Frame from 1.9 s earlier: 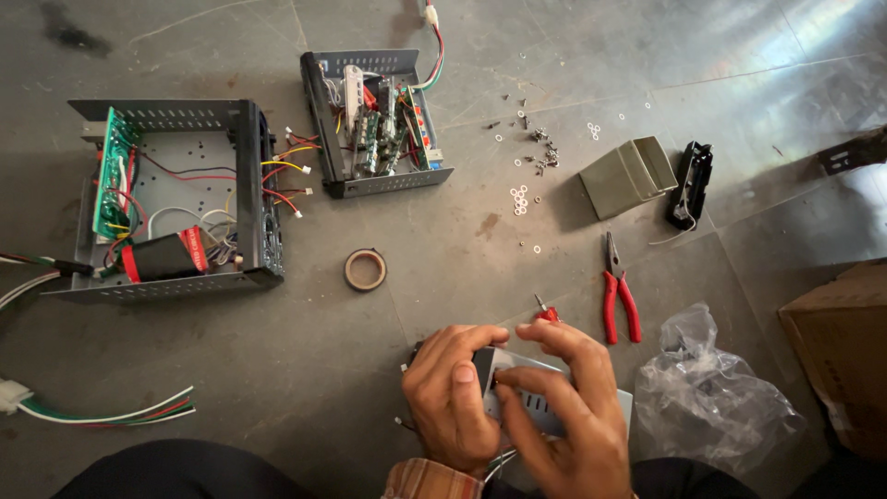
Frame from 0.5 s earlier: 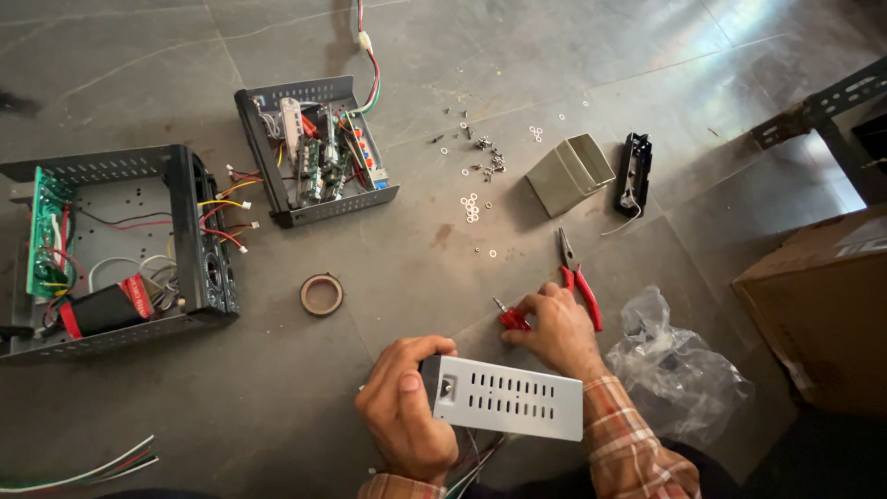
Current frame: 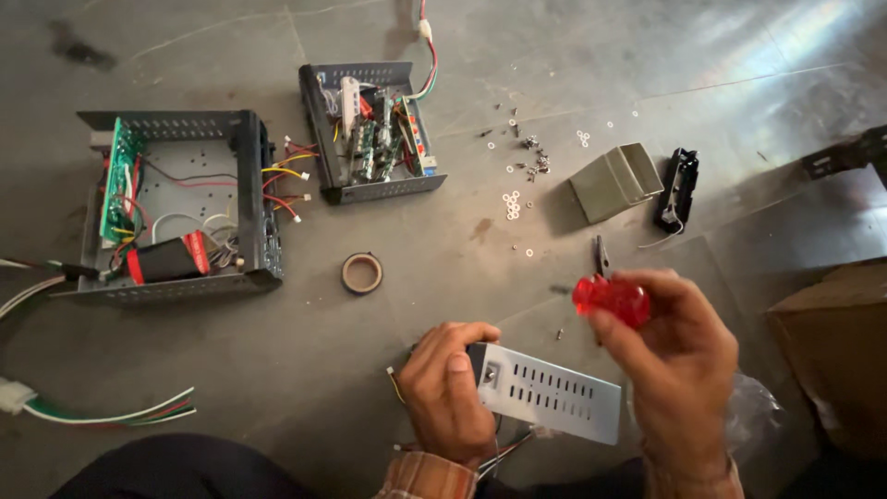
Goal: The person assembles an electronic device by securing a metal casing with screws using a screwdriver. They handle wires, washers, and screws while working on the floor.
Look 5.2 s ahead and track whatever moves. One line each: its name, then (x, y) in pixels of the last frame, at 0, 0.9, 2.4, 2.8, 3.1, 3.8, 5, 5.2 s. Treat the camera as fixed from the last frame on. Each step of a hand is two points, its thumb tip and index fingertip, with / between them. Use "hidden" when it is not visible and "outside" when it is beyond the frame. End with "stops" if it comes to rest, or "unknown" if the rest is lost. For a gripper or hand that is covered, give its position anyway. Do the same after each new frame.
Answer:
grey vented metal casing: (541, 394) (506, 385) (499, 397) (496, 398) (500, 399) (512, 424) (513, 443) (517, 436)
red-handled screwdriver: (607, 298) (532, 370) (515, 387) (517, 386) (513, 394) (491, 403) (489, 385) (488, 382)
left hand: (461, 352)/(486, 336) (463, 350)/(486, 336) (460, 356)/(484, 340) (461, 357)/(484, 342) (460, 353)/(484, 338) (446, 357)/(476, 348) stops
right hand: (600, 320)/(617, 280) (536, 383)/(554, 336) (518, 403)/(541, 358) (514, 399)/(540, 357) (524, 411)/(536, 360) (518, 420)/(487, 373) (474, 379)/(506, 380) (489, 394)/(506, 341)

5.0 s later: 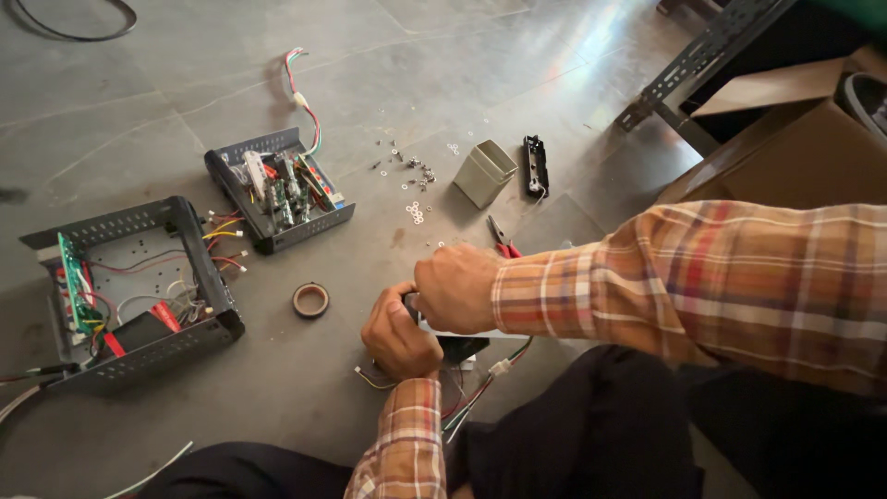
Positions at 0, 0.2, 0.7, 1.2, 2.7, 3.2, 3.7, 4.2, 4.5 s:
right hand: (423, 307)/(445, 301) (435, 310)/(433, 272) (448, 304)/(456, 284) (437, 306)/(424, 285) (439, 306)/(427, 278) (451, 318)/(445, 297) (442, 308)/(433, 290) (427, 315)/(445, 302) (445, 308)/(428, 290)

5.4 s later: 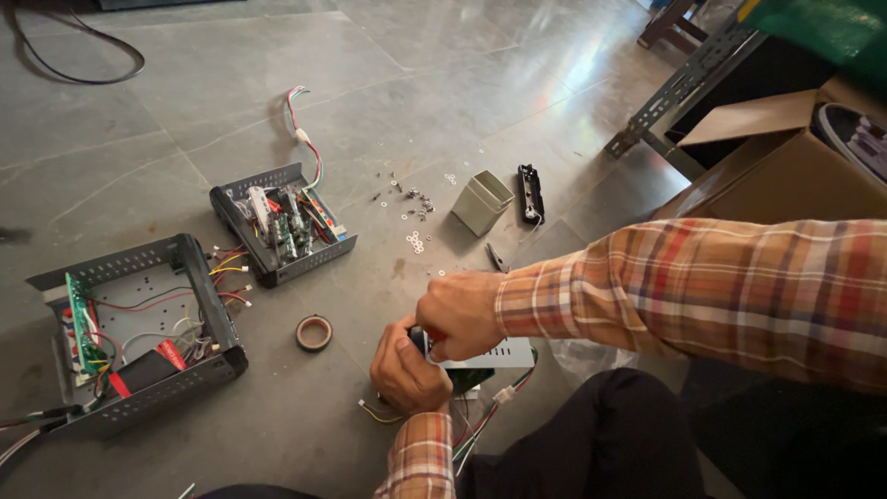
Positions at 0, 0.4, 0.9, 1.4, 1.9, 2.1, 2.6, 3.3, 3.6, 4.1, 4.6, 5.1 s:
grey vented metal casing: (482, 358) (475, 356) (478, 361) (480, 361) (480, 352) (477, 343) (473, 349) (381, 369) (414, 386) (437, 334) (447, 319) (443, 307)
red-handled screwdriver: (432, 337) (433, 340) (433, 344) (433, 337) (478, 277) (500, 248) (594, 313) (521, 336) (503, 347) (523, 325) (517, 323) (524, 322)
left hand: (403, 331)/(421, 319) (403, 333)/(421, 321) (401, 332)/(421, 319) (402, 334)/(419, 320) (403, 333)/(421, 320) (402, 329)/(420, 319) (400, 350)/(410, 337) (308, 309)/(317, 326) (317, 323)/(330, 349) (340, 313)/(365, 352) (384, 285)/(389, 305) (361, 269)/(388, 267)
right hand: (440, 359)/(454, 338) (455, 343)/(433, 328) (442, 354)/(442, 337) (437, 361)/(450, 341) (445, 333)/(442, 308) (482, 268)/(484, 240) (580, 303)/(581, 304) (505, 342)/(502, 336) (491, 350)/(480, 361) (510, 317)/(496, 338) (503, 315)/(494, 328) (507, 313)/(501, 317)

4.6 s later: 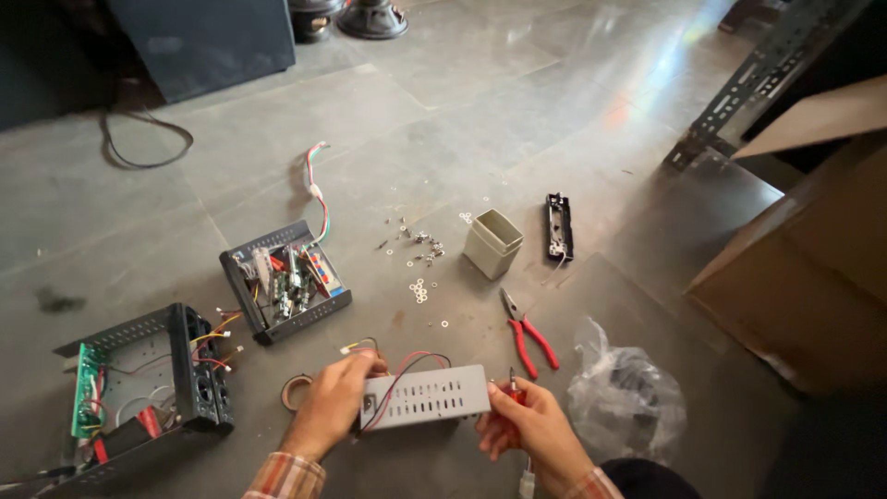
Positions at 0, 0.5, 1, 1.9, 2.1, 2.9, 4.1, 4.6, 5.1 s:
red-handled screwdriver: (513, 398) (526, 394) (531, 340) hidden hidden hidden hidden (427, 353) (410, 345)
left hand: (364, 356)/(378, 374) (342, 340)/(374, 335) (336, 329)/(346, 350) (307, 316)/(303, 321) (305, 312)/(301, 316) (309, 314)/(305, 311) (306, 298)/(320, 295) (344, 342)/(366, 356) (347, 334)/(366, 356)
right hand: (495, 389)/(487, 403) (506, 383)/(502, 386) (506, 334)/(507, 336) (418, 246)/(420, 242) (419, 248)/(421, 244) (423, 255)/(427, 249) (461, 259)/(465, 259) (392, 347)/(392, 332) (373, 342)/(371, 326)

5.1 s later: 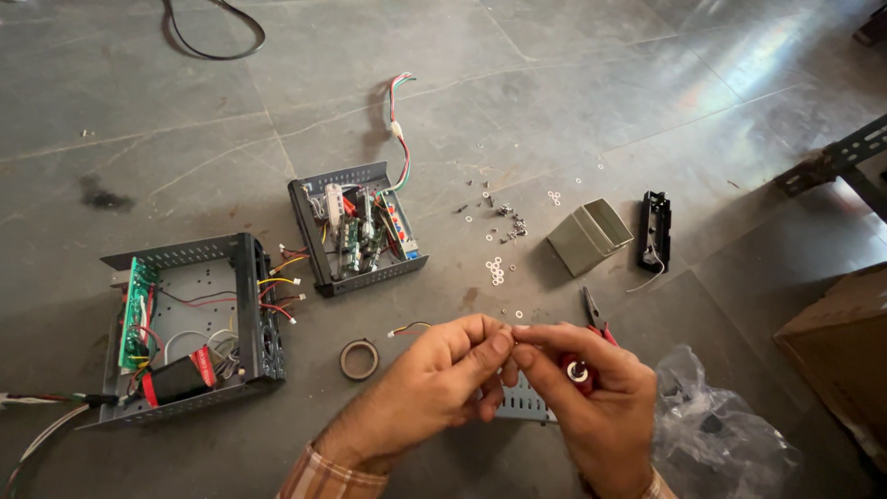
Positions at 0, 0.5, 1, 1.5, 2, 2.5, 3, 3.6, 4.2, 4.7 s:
grey vented metal casing: (520, 401) (520, 401) (519, 389) (522, 389) (523, 388) (524, 390) (481, 390) (488, 384) stops
red-handled screwdriver: (577, 373) (597, 355) (613, 333) (611, 337) (612, 337) (608, 338) (519, 399) (528, 392) (521, 399) (509, 400)
left hand: (503, 341)/(513, 368) (481, 335)/(471, 327) (456, 419)/(462, 344) (475, 424)/(472, 355) (484, 415)/(483, 350) (482, 422)/(482, 358) (479, 425)/(477, 360) (481, 419)/(470, 367) (476, 412)/(470, 368) (477, 411)/(468, 369)
right hand: (524, 354)/(524, 333) (553, 325)/(558, 312) (585, 315)/(584, 310) (581, 313)/(579, 310) (581, 314)/(579, 310) (573, 314)/(575, 308) (483, 391)/(482, 373) (490, 390)/(488, 378) (489, 391)/(483, 377) (489, 395)/(487, 368)

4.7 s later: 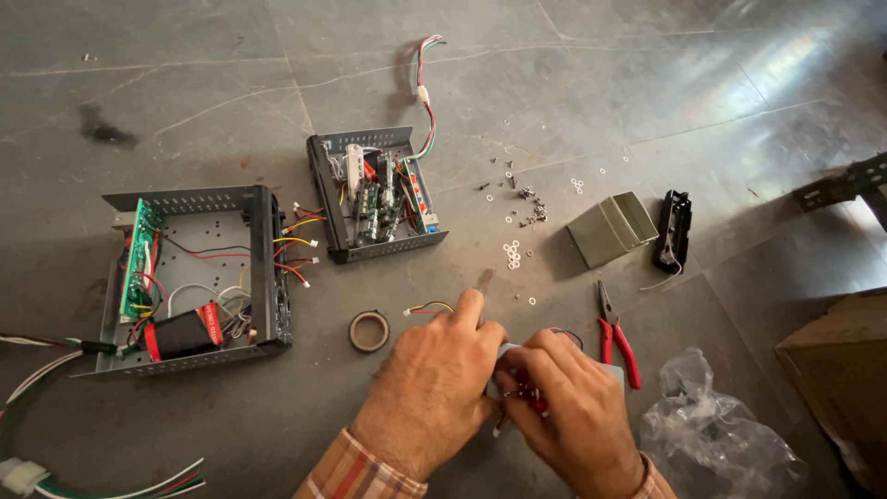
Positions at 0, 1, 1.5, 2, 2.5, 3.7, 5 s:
grey vented metal casing: (504, 371) (501, 380) (498, 379) (499, 383) (501, 381) (546, 386) (524, 381)
red-handled screwdriver: (529, 392) (524, 395) (532, 395) (541, 388) (531, 398) (587, 341) (547, 375)
right hand: (507, 385)/(510, 358) (503, 393)/(509, 360) (507, 394)/(507, 367) (510, 388)/(511, 364) (505, 394)/(510, 368) (587, 367)/(603, 306) (538, 382)/(568, 341)

